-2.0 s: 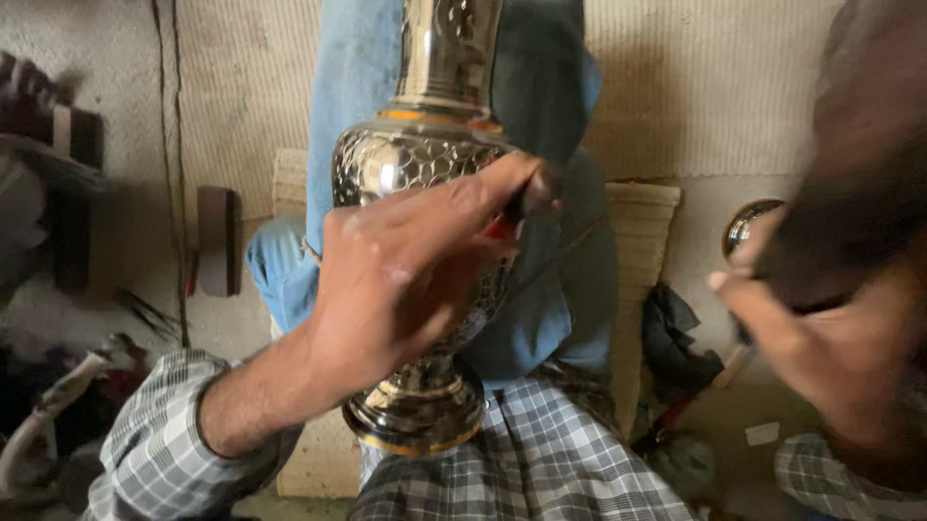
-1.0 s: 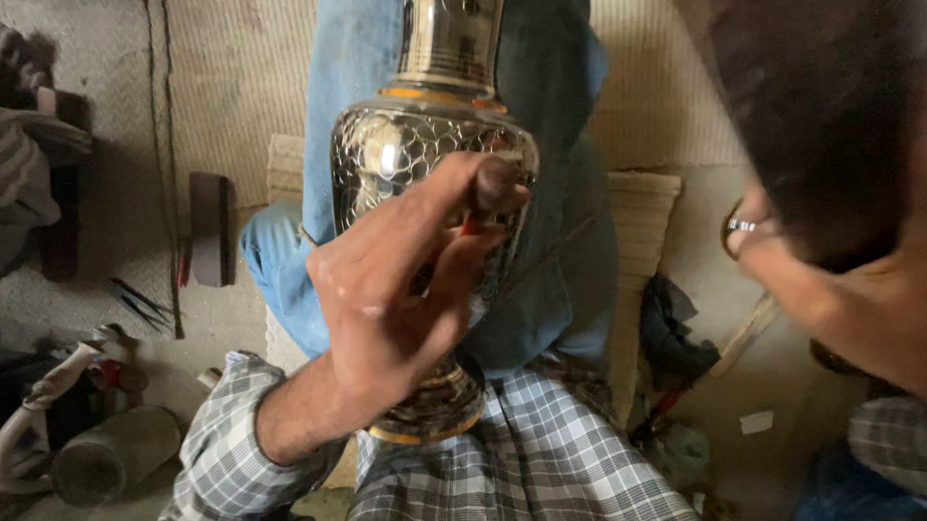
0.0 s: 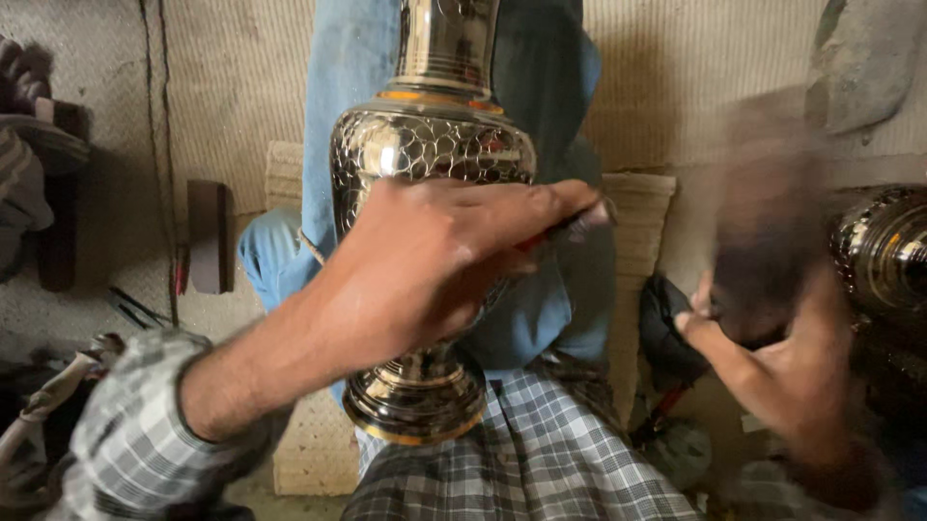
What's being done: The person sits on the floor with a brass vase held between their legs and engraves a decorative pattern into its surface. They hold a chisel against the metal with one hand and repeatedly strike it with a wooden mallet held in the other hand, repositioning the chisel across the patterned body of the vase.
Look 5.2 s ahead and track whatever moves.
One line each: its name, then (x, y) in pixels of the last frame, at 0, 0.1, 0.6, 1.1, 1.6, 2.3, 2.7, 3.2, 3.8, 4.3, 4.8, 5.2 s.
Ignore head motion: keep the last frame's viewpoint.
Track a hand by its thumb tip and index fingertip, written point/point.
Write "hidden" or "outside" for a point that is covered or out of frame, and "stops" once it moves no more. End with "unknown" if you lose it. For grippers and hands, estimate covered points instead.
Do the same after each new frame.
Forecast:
metal chisel with red band: (536, 240) (546, 249) (553, 283) (545, 318) (525, 232) (514, 222) (468, 228) (450, 237) (536, 262) (538, 301) (544, 281) (521, 247)
dark wooden mallet: (768, 224) (787, 230) (728, 308) (731, 369) (776, 271) (679, 189) (780, 109) (700, 129) (793, 254) (665, 332) (692, 327) (816, 346)
left hand: (507, 252)/(591, 187) (485, 264)/(606, 210) (531, 293)/(630, 271) (525, 327)/(618, 333) (481, 257)/(577, 174) (482, 245)/(551, 164) (467, 240)/(469, 171) (455, 239)/(447, 173) (474, 270)/(587, 229) (517, 318)/(614, 307) (487, 278)/(609, 278) (478, 266)/(587, 208)
right hand: (689, 315)/(734, 245) (689, 322)/(801, 233) (623, 347)/(679, 318) (616, 352)/(708, 339) (673, 312)/(780, 269) (707, 278)/(757, 177) (734, 242)/(774, 136) (770, 229)/(737, 129) (686, 332)/(761, 255) (617, 350)/(667, 340) (617, 347)/(709, 321) (714, 321)/(892, 294)

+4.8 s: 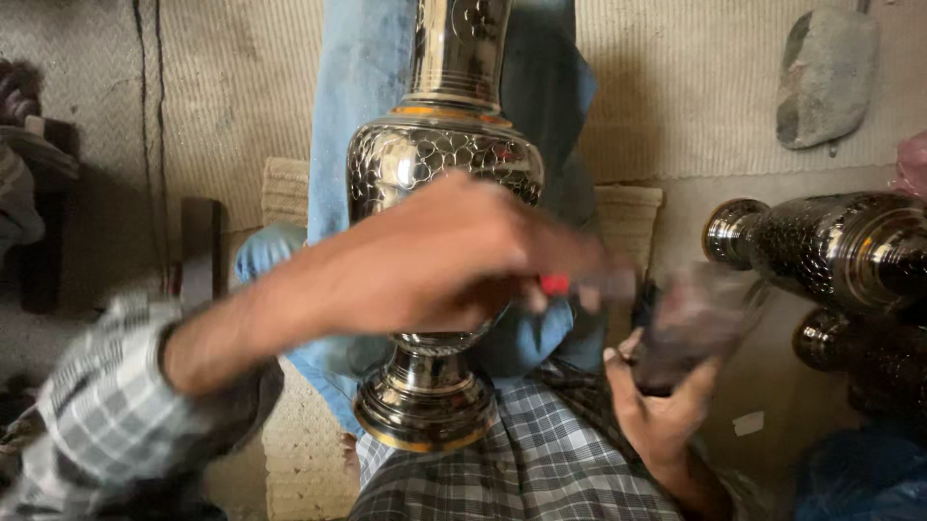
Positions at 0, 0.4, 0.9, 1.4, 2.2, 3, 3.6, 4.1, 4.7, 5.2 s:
metal chisel with red band: (556, 285) (537, 252) (530, 249) (461, 247) (511, 256) (547, 318) (515, 266) (506, 257) (432, 258) (480, 260)
dark wooden mallet: (688, 330) (809, 342) (791, 207) (648, 192) (704, 220) (710, 346) (790, 283) (714, 220) (660, 174) (801, 167)
left hand: (500, 284)/(619, 280) (493, 272)/(602, 213) (475, 278)/(574, 200) (466, 248)/(461, 191) (490, 271)/(539, 215) (488, 311)/(603, 310) (505, 282)/(565, 228) (487, 260)/(543, 206) (446, 260)/(407, 193) (476, 269)/(487, 202)
right hand: (617, 352)/(704, 324) (712, 322)/(874, 290) (690, 306)/(734, 247) (749, 250)/(747, 176) (740, 308)/(765, 247) (647, 358)/(692, 352) (685, 332)/(780, 293) (714, 307)/(744, 237) (793, 227)/(799, 184) (788, 295)/(809, 175)

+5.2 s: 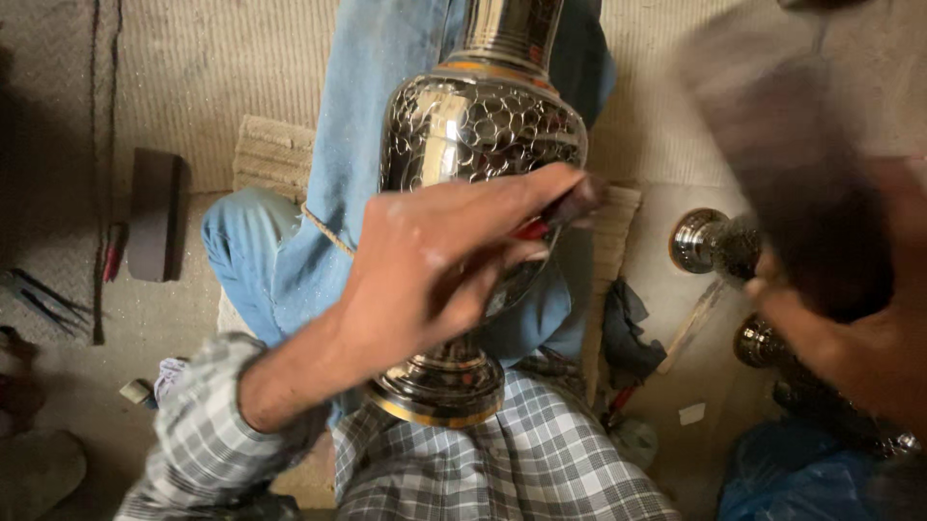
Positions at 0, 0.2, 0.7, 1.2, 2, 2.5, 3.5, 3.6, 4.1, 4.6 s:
metal chisel with red band: (535, 229) (554, 236) (561, 262) (559, 290) (524, 210) (534, 244) (454, 235) (455, 234) (458, 237) (461, 240)
dark wooden mallet: (797, 174) (844, 198) (703, 276) (798, 335) (793, 293) (702, 228) (886, 79) (662, 107) (556, 223) (624, 179)
left hand: (520, 240)/(561, 166) (526, 252)/(597, 183) (542, 267)/(630, 223) (495, 274)/(626, 276) (524, 241)/(565, 143) (503, 256)/(590, 194) (482, 245)/(450, 189) (479, 248)/(447, 196) (457, 266)/(383, 233) (477, 256)/(434, 220)
right hand: (772, 290)/(804, 181) (733, 318)/(774, 227) (676, 342)/(751, 280) (663, 341)/(703, 331) (680, 314)/(770, 290) (733, 304)/(770, 233) (777, 253)/(794, 184) (773, 261)/(732, 158) (751, 224)/(590, 184) (847, 238)/(689, 143)

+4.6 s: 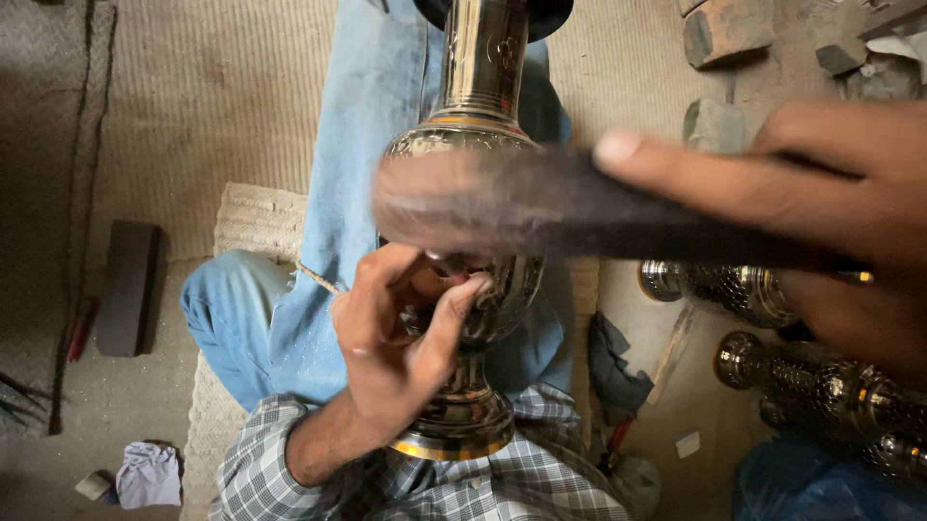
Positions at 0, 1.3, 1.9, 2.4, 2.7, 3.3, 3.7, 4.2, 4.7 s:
metal chisel with red band: (453, 272) (532, 290) (553, 325) (558, 337) (553, 359) (575, 300) (563, 341) stops
dark wooden mallet: (594, 205) (811, 204) (785, 339) (777, 395) (731, 450) (640, 375) (717, 416) (738, 421) (749, 394)
left hand: (469, 287)/(428, 255) (518, 291)/(576, 250) (513, 303)/(612, 313) (528, 329)/(633, 329) (516, 357)/(596, 376) (566, 303)/(625, 283) (542, 351)/(627, 354) (551, 352)/(636, 364) (542, 341)/(640, 334)
right hand: (788, 239)/(645, 168) (731, 309)/(742, 267) (675, 369)/(711, 352) (678, 377)/(710, 378) (656, 382)/(683, 382) (559, 360)/(578, 355) (607, 386)/(629, 384) (635, 366)/(660, 378) (644, 368)/(673, 364)

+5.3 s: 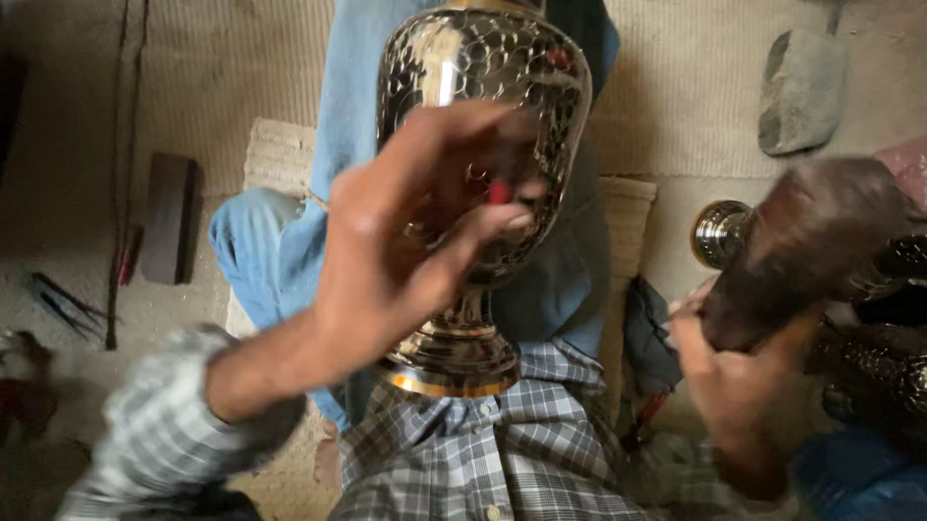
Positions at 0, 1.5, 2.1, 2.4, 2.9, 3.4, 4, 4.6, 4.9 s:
metal chisel with red band: (501, 188) (522, 224) (559, 254) (560, 271) (561, 279) (581, 279) (573, 259) (550, 236) (522, 241)
dark wooden mallet: (797, 253) (769, 163) (778, 275) (645, 303) (632, 311) (786, 382) (679, 282) (654, 234) (636, 235)
left hand: (518, 193)/(526, 127) (509, 213)/(558, 183) (544, 270)/(625, 236) (543, 292)/(625, 269) (553, 299)/(626, 305) (559, 304)/(659, 302) (508, 242)/(634, 235) (506, 246)/(580, 192) (479, 251)/(548, 204)
right hand: (680, 308)/(781, 265) (782, 296)/(779, 241) (663, 311)/(721, 283) (644, 311)/(674, 305) (612, 317)/(644, 309) (651, 328)/(697, 334) (647, 309)/(670, 302) (694, 295)/(731, 249) (704, 291)/(728, 214)

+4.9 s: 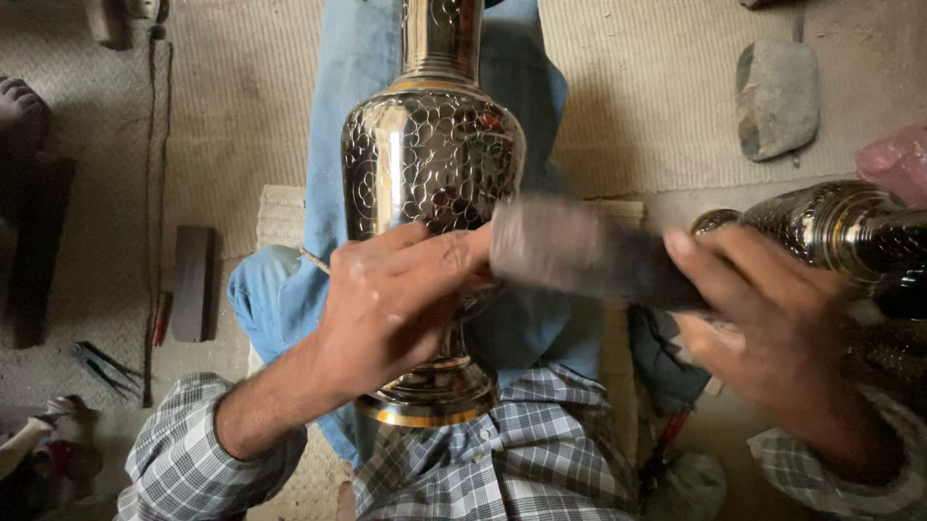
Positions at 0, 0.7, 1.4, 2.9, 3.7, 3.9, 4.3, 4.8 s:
metal chisel with red band: (482, 275) (409, 291) (544, 294) (548, 301) (548, 263) (539, 251) (507, 244) (446, 250)
dark wooden mallet: (601, 258) (575, 234) (784, 308) (739, 364) (638, 272) (687, 257) (690, 187) (654, 161)
left hand: (449, 287)/(496, 241) (450, 268)/(447, 248) (468, 299)/(578, 276) (531, 313)/(597, 311) (480, 293)/(582, 230) (470, 284)/(557, 219) (474, 271)/(517, 213) (449, 260)/(467, 229)
right hand: (676, 304)/(678, 230) (729, 275)/(676, 173) (648, 337)/(665, 321) (615, 361)/(669, 354) (633, 321)/(686, 274) (647, 304)/(690, 240) (674, 283)/(694, 204) (715, 261)/(757, 147)

